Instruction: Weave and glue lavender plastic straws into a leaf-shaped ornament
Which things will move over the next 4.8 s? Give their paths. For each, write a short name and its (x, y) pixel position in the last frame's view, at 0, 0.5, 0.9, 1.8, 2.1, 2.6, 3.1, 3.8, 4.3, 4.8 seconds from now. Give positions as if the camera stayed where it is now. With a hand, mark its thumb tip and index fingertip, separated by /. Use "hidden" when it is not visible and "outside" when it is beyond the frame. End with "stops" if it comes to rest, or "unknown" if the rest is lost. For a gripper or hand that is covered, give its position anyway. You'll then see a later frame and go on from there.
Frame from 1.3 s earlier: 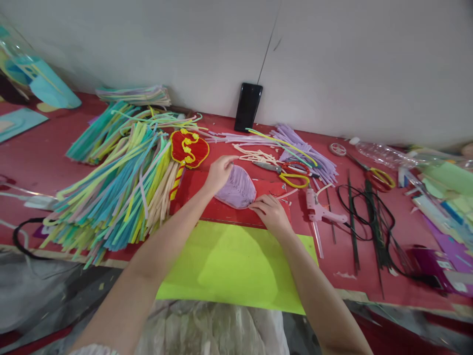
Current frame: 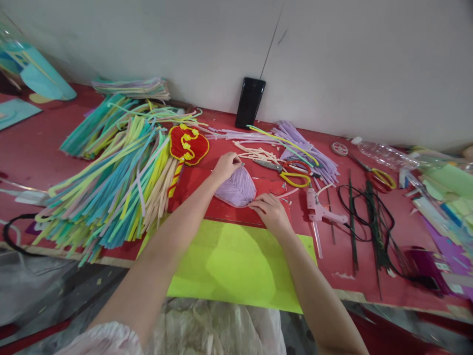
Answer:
left hand: (241, 164)/(240, 165) (226, 150)/(227, 149) (216, 148)/(221, 148) (225, 164)/(227, 166) (239, 186)/(245, 180) (216, 176)/(219, 170) (216, 176)/(219, 168) (220, 180)/(221, 166) (221, 176)/(221, 169) (219, 174)/(218, 168)
right hand: (252, 206)/(248, 207) (252, 206)/(248, 207) (252, 206)/(248, 207) (252, 206)/(248, 207) (252, 205)/(249, 207) (252, 205)/(249, 207) (252, 206)/(249, 207) (251, 206)/(248, 208) (246, 205)/(244, 206) (241, 203)/(238, 205)

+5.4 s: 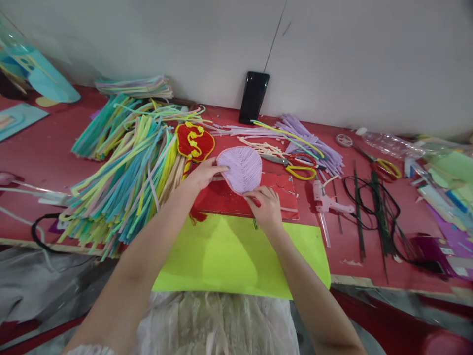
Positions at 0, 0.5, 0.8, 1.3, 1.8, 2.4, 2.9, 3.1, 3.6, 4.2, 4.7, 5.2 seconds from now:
lavender and cream woven leaf ornament: (240, 170) (238, 170) (245, 171) (244, 178) (242, 179) (243, 178) (243, 178) (243, 178) (243, 178) (245, 180) (256, 178) (242, 168)
left hand: (229, 170)/(228, 162) (227, 169)/(227, 163) (231, 168)/(231, 161) (229, 182)/(231, 180) (234, 202)/(236, 199) (236, 200)/(236, 199) (235, 200)/(236, 199) (235, 199)/(236, 199) (234, 200)/(236, 199) (227, 185)/(233, 182) (248, 202)/(246, 175) (228, 177)/(228, 169)
right hand: (247, 196)/(244, 197) (258, 187)/(258, 186) (273, 176)/(266, 180) (254, 186)/(258, 189) (255, 194)/(260, 197) (249, 211)/(251, 212) (252, 209)/(251, 211) (251, 205)/(249, 206) (252, 199)/(251, 200) (266, 182)/(266, 181) (266, 184)/(268, 187) (284, 185)/(279, 184)

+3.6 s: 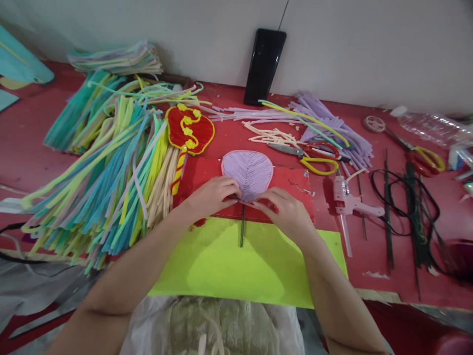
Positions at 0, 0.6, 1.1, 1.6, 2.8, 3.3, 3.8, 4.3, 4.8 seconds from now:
lavender and cream woven leaf ornament: (248, 175) (250, 177) (264, 177) (248, 164) (261, 168) (258, 173) (254, 176) (258, 183) (255, 181)
left hand: (238, 201)/(240, 199) (229, 182)/(235, 179) (254, 208)/(253, 172) (229, 176)/(229, 165) (226, 178)/(233, 184) (230, 179)/(230, 184) (234, 181)/(233, 179) stops
right hand: (259, 201)/(257, 201) (278, 181)/(276, 177) (278, 185)/(280, 188) (304, 188)/(296, 186) (285, 183)/(283, 196) (289, 183)/(284, 195) (299, 182)/(276, 191) (293, 185)/(289, 199) (299, 182)/(281, 193)

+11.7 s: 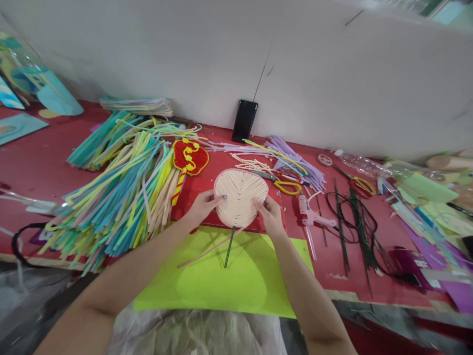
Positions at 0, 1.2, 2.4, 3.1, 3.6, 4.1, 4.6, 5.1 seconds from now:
lavender and cream woven leaf ornament: (241, 197) (240, 199) (271, 184) (267, 186) (254, 191) stops
left hand: (228, 198)/(225, 198) (222, 195)/(221, 192) (229, 176)/(233, 176) (232, 174)/(233, 174) (229, 181)/(231, 189) (233, 196)/(228, 193) (226, 187)/(227, 193) (232, 194)/(231, 192)
right hand: (254, 199)/(252, 197) (252, 201)/(250, 197) (284, 190)/(284, 184) (281, 190)/(279, 184) (268, 194)/(267, 188) (261, 196)/(260, 191) stops

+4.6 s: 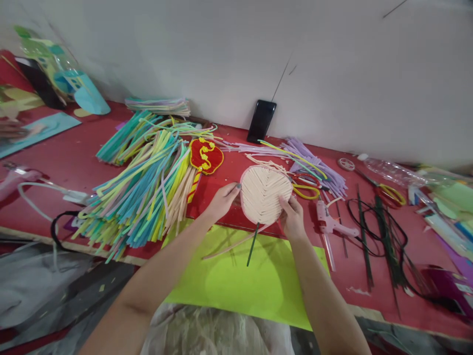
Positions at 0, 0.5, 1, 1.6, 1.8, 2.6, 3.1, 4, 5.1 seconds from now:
left hand: (242, 187)/(242, 193) (248, 194)/(246, 193) (249, 192)/(244, 195) (249, 194)/(238, 195) (251, 193)/(239, 195) (246, 190)/(242, 194) (239, 186)/(240, 193) (249, 193)/(244, 192) (249, 195)/(242, 196)

